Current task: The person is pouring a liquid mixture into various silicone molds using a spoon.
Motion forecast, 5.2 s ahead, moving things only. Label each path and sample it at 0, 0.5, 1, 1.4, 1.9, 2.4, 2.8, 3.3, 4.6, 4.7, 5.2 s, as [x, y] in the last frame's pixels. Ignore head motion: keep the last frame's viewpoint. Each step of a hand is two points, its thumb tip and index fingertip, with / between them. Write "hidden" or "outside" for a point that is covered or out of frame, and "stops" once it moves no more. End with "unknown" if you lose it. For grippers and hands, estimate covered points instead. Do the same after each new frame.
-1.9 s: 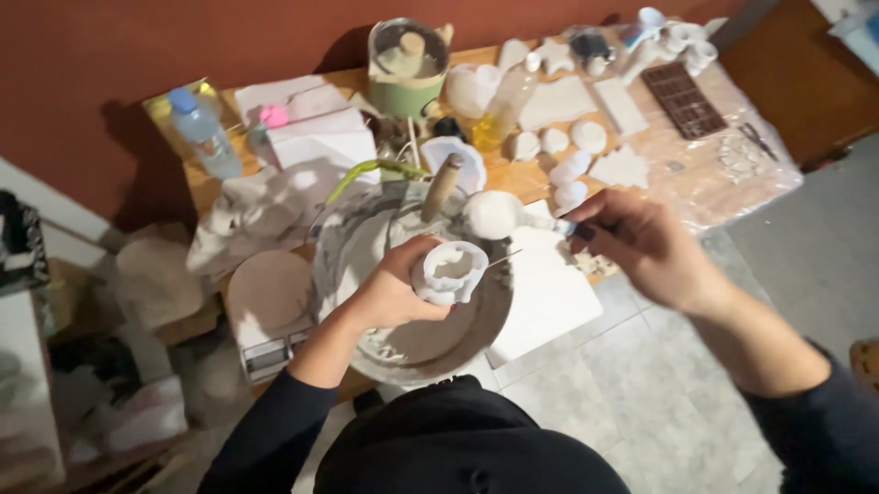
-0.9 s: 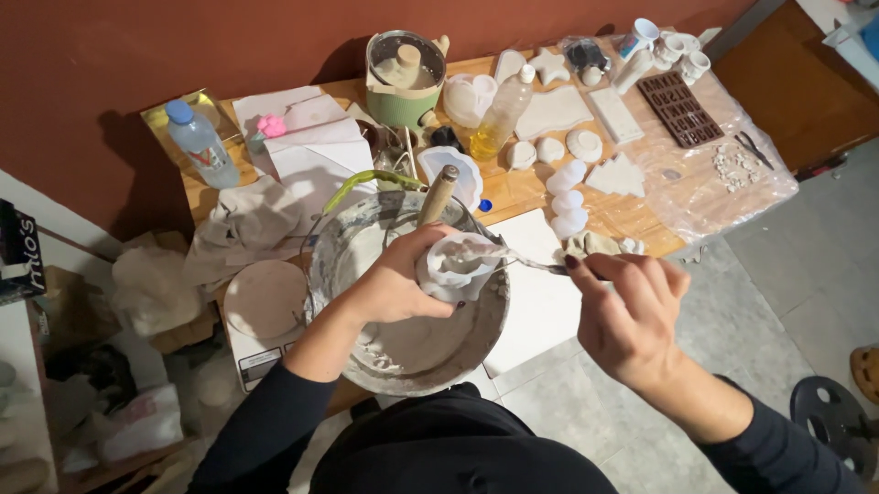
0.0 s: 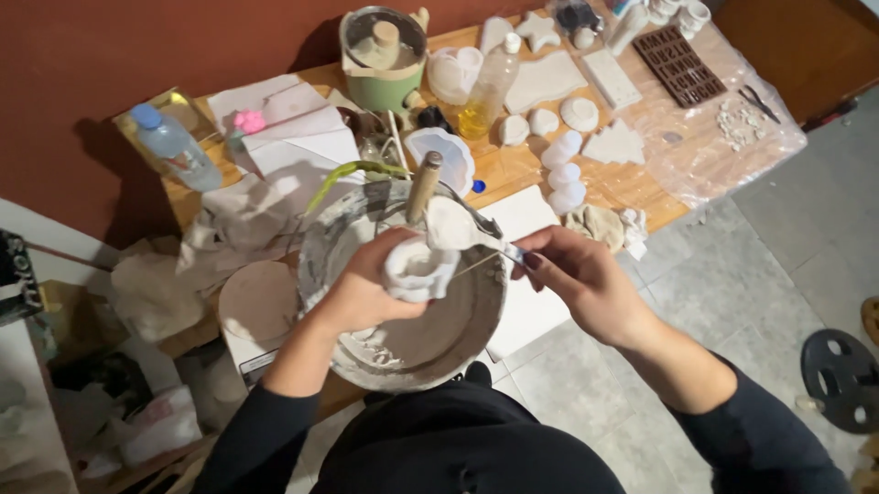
small white silicone mold: [418, 269] [380, 283] [592, 313] [676, 316] [700, 306] [708, 309] [706, 306] [698, 313] [696, 311] [696, 311] [595, 330]
metal spoon with dark blue handle: [492, 242] [473, 268] [461, 286] [453, 297] stops
left hand: [426, 308]/[424, 245] [407, 308]/[399, 256] [613, 327]/[611, 278] [690, 331]/[690, 289] [710, 321]/[709, 281] [731, 334]/[723, 293] [728, 327]/[724, 284] [716, 324]/[713, 292] [712, 326]/[704, 287] [711, 326]/[707, 289] [614, 342]/[603, 301]
right hand: [534, 263]/[518, 254] [438, 322]/[438, 311] [626, 277]/[564, 279] [686, 290]/[634, 298] [695, 284]/[650, 289] [669, 294]/[633, 298] [664, 292]/[636, 295] [669, 279]/[630, 294] [666, 281]/[629, 293] [664, 285]/[631, 296] [610, 281]/[570, 310]

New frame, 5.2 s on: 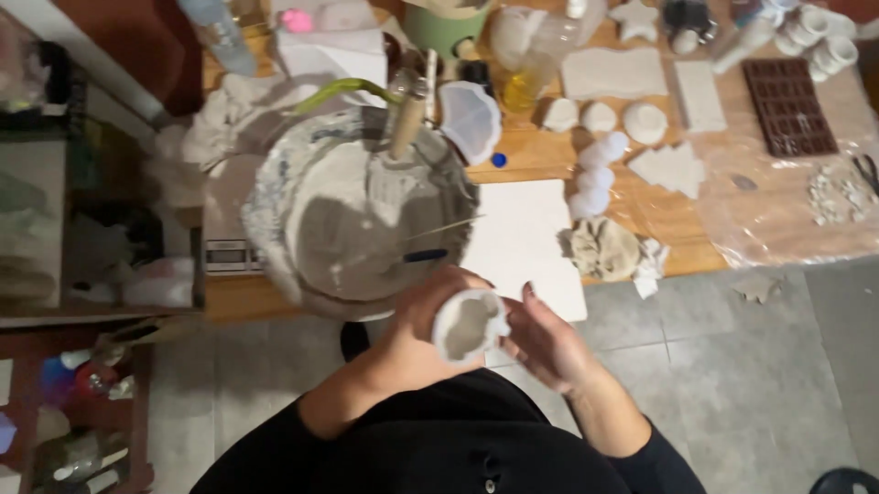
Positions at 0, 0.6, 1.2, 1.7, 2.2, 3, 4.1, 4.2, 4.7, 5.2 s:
small white silicone mold: [470, 325] [217, 247] [205, 231] [203, 235] [212, 238] stops
metal spoon with dark blue handle: [409, 257] [409, 257] [409, 257] hidden hidden [392, 215] [398, 215] [398, 213] [385, 208] [388, 207]
left hand: [489, 347]/[487, 298] [249, 264]/[226, 218] [235, 248]/[220, 204] [232, 247]/[210, 206] [239, 252]/[218, 206] [245, 254]/[223, 212] [239, 256]/[218, 211] stops
right hand: [532, 290]/[481, 304] [382, 140]/[402, 127] [395, 169]/[422, 137] [414, 256]/[417, 251] [395, 244]/[404, 247] [418, 240]/[419, 238] [424, 248]/[431, 249] [426, 233]/[431, 235] [406, 242]/[410, 237] [412, 240]/[404, 221]

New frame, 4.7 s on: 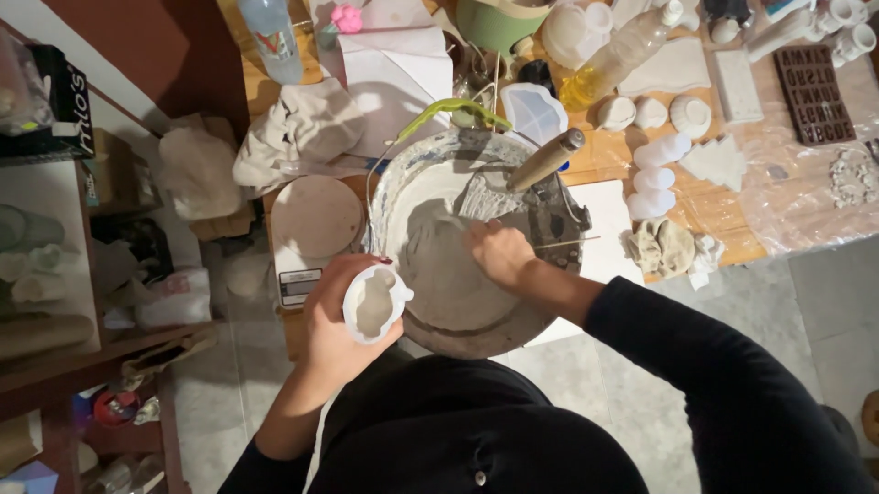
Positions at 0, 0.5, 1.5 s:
small white silicone mold: [375, 303] [376, 305] [385, 268]
metal spoon with dark blue handle: [464, 228] [466, 227] [459, 268]
left hand: [400, 314]/[381, 268] [399, 316]/[380, 269] [406, 280]/[385, 234]
right hand: [484, 261]/[484, 255] [488, 258]/[475, 238] [479, 270]/[470, 276]

